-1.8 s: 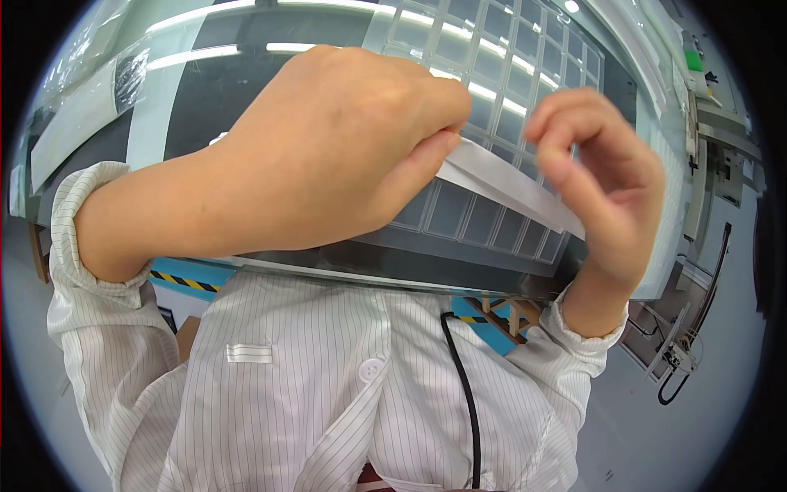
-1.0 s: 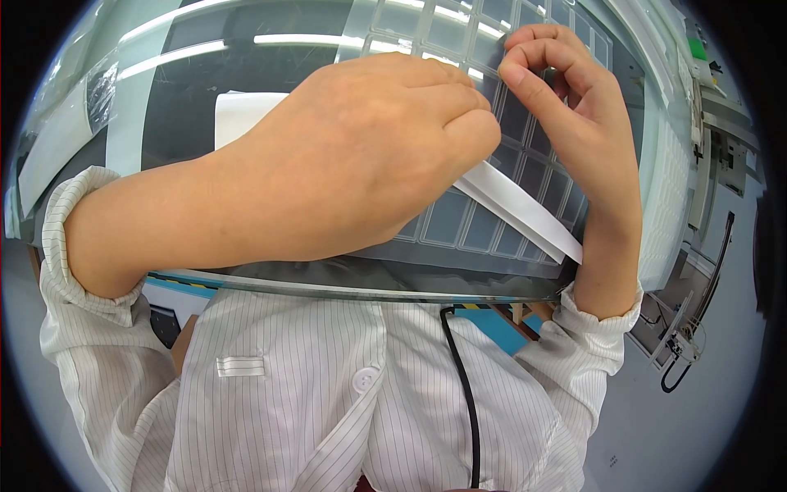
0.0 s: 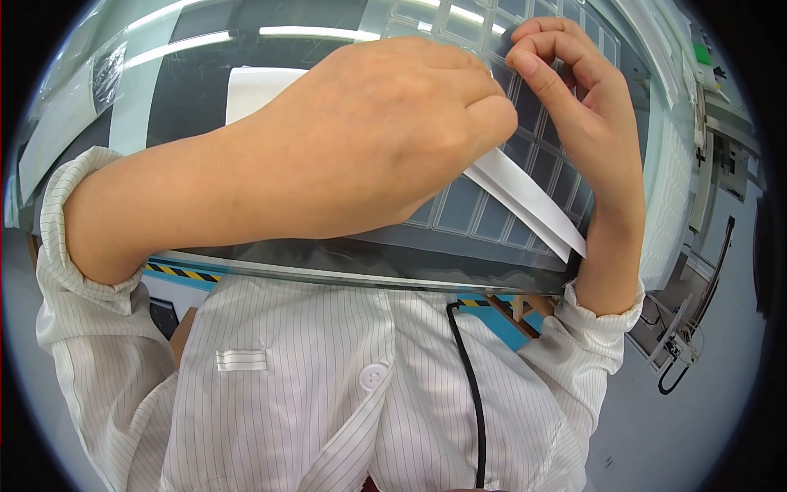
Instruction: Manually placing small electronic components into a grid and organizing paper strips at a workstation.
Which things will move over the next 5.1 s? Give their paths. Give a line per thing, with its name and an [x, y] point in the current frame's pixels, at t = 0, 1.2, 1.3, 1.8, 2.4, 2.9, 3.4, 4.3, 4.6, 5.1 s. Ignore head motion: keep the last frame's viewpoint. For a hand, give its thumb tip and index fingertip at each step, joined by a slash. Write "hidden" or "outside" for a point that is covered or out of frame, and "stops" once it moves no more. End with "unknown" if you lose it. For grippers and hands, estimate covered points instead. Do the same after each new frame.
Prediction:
folded white paper strip: [489, 170] [469, 142] [470, 142] [508, 185] [517, 184] [513, 180] [516, 183] [480, 152] [478, 222] [487, 227]
left hand: [442, 142]/[457, 128] [420, 124]/[411, 110] [427, 121]/[418, 107] [469, 153]/[489, 142] [479, 155]/[488, 144] [474, 147]/[499, 135] [478, 154]/[484, 144] [394, 151]/[413, 135] [424, 189]/[449, 181] [426, 188]/[460, 179]
right hand: [518, 62]/[515, 63] [513, 145]/[523, 132] [539, 153]/[549, 141] [546, 83]/[547, 85] [546, 85]/[550, 87] [539, 80]/[551, 81] [544, 80]/[550, 87] [550, 142]/[554, 129] [527, 125]/[529, 119] [514, 137]/[528, 137]

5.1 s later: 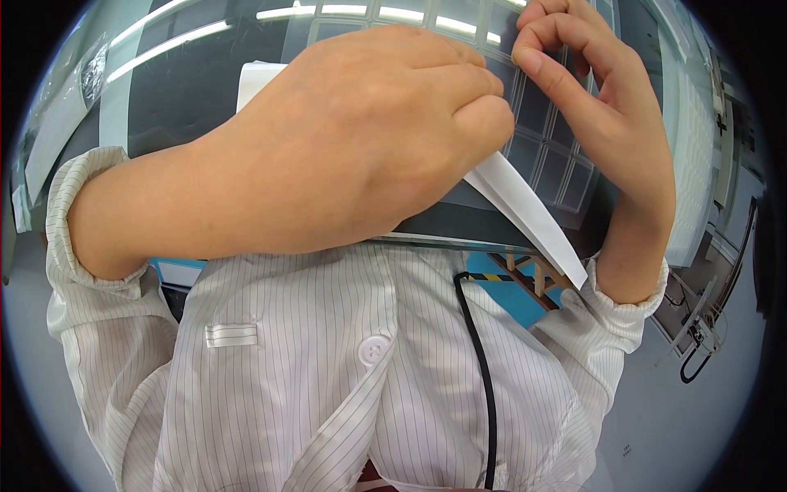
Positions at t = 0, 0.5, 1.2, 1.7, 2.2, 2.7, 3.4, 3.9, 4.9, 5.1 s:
folded white paper strip: [489, 176] [487, 177] [498, 183] [505, 149] [457, 96] [499, 199] [531, 196] [517, 190] [473, 126] [446, 100]
left hand: [416, 137]/[451, 120] [408, 137]/[443, 124] [451, 150]/[442, 138] [483, 121]/[476, 99] [430, 84]/[395, 81] [459, 169]/[474, 157] [482, 169]/[504, 156] [472, 161]/[486, 148] [442, 103]/[435, 90] [399, 86]/[387, 72]
right hand: [510, 71]/[527, 71] [512, 67]/[533, 68] [526, 58]/[525, 57] [518, 114]/[526, 63] [519, 119]/[528, 102] [570, 76]/[569, 74] [569, 87]/[576, 85] [549, 83]/[568, 87] [531, 65]/[534, 59] [493, 113]/[495, 100]

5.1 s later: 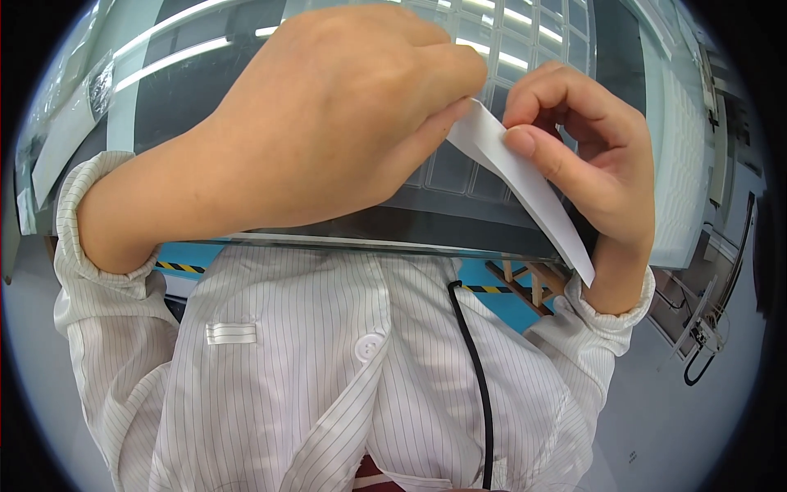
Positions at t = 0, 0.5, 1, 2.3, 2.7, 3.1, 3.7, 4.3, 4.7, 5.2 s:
folded white paper strip: [478, 133] [490, 202] [527, 244] [526, 237] [534, 248] [512, 233] [484, 226] [511, 236] [537, 251] [541, 258]
left hand: [439, 120]/[429, 105] [427, 169]/[445, 159] [470, 213]/[490, 215] [472, 206]/[502, 205] [467, 219]/[484, 217] [448, 213]/[462, 201] [423, 210]/[430, 190] [465, 225]/[465, 196] [516, 244]/[508, 216] [522, 249]/[526, 218]
right hand: [517, 144]/[519, 131] [544, 136]/[549, 137] [564, 159]/[571, 157] [567, 173]/[574, 165] [571, 172]/[581, 168] [549, 170]/[562, 166] [515, 160]/[530, 151] [531, 162]/[555, 157] [571, 166]/[572, 164] [567, 171]/[571, 163]

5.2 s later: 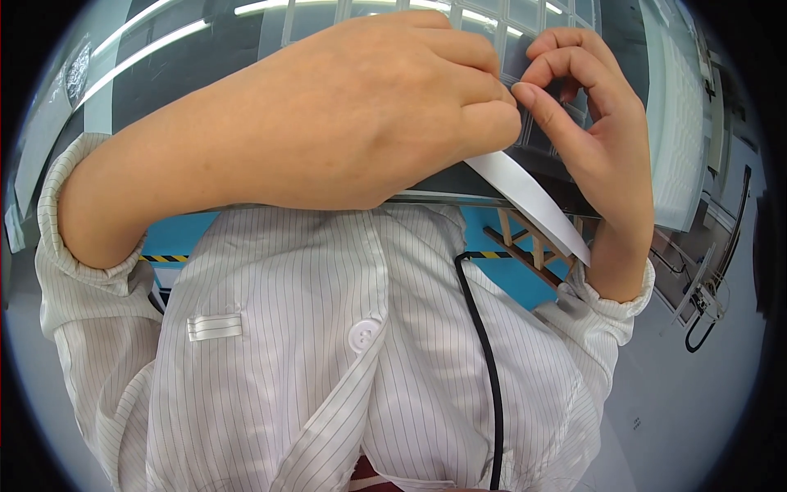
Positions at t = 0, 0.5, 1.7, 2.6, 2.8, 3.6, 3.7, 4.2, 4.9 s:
folded white paper strip: [494, 167] [495, 165] [458, 153] [506, 157] [498, 165] [517, 181] [523, 186] [552, 211] [485, 171]
left hand: [466, 156]/[471, 126] [461, 128]/[477, 102] [429, 100]/[438, 74] [431, 126]/[456, 114] [458, 134]/[468, 116] [465, 145]/[492, 136] [470, 147]/[501, 143] [489, 171]/[517, 160] [435, 142]/[438, 129]
right hand: [529, 93]/[532, 84] [522, 81]/[539, 79] [501, 58]/[521, 49] [552, 83]/[552, 79] [543, 72]/[544, 68] [548, 80]/[561, 87] [551, 83]/[564, 90] [573, 110]/[594, 108] [519, 63]/[527, 69]

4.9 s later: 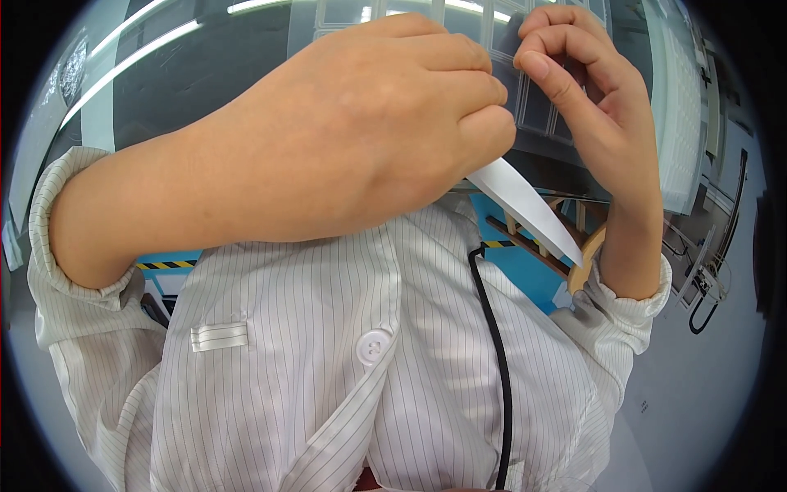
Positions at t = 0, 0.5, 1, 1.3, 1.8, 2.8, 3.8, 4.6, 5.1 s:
folded white paper strip: [494, 178] [468, 140] [480, 105] [454, 108] [424, 136] [434, 153] [455, 139] [458, 71] [442, 55]
left hand: [442, 149]/[445, 136] [424, 120]/[437, 107] [450, 94]/[449, 67] [408, 93]/[411, 84] [386, 115]/[398, 101] [386, 127]/[408, 107] [412, 113]/[429, 94] [436, 87]/[435, 60] [401, 46]/[389, 37]
right hand: [525, 64]/[533, 69] [511, 45]/[524, 32] [514, 112]/[517, 94] [517, 84]/[516, 76] [476, 46]/[476, 40] [478, 49]/[483, 45] [517, 70]/[515, 44] [479, 87]/[488, 69] [466, 72]/[492, 43]

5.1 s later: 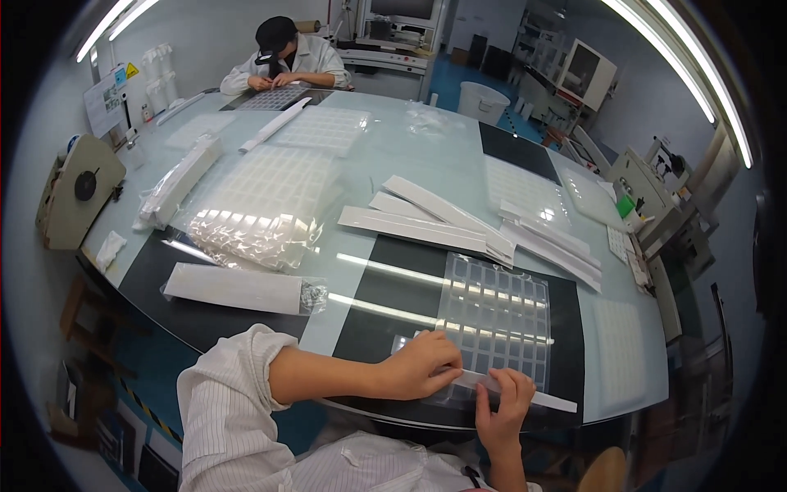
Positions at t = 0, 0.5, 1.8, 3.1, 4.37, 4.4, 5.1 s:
folded white paper strip: [472, 380] [463, 384] [475, 378] [473, 377] [464, 363] stops
left hand: [456, 377]/[452, 372] [457, 380]/[454, 377] [463, 377]/[457, 373] [467, 372]/[464, 366] [460, 363]/[458, 356] [460, 358]/[458, 351] [451, 347]/[445, 338]

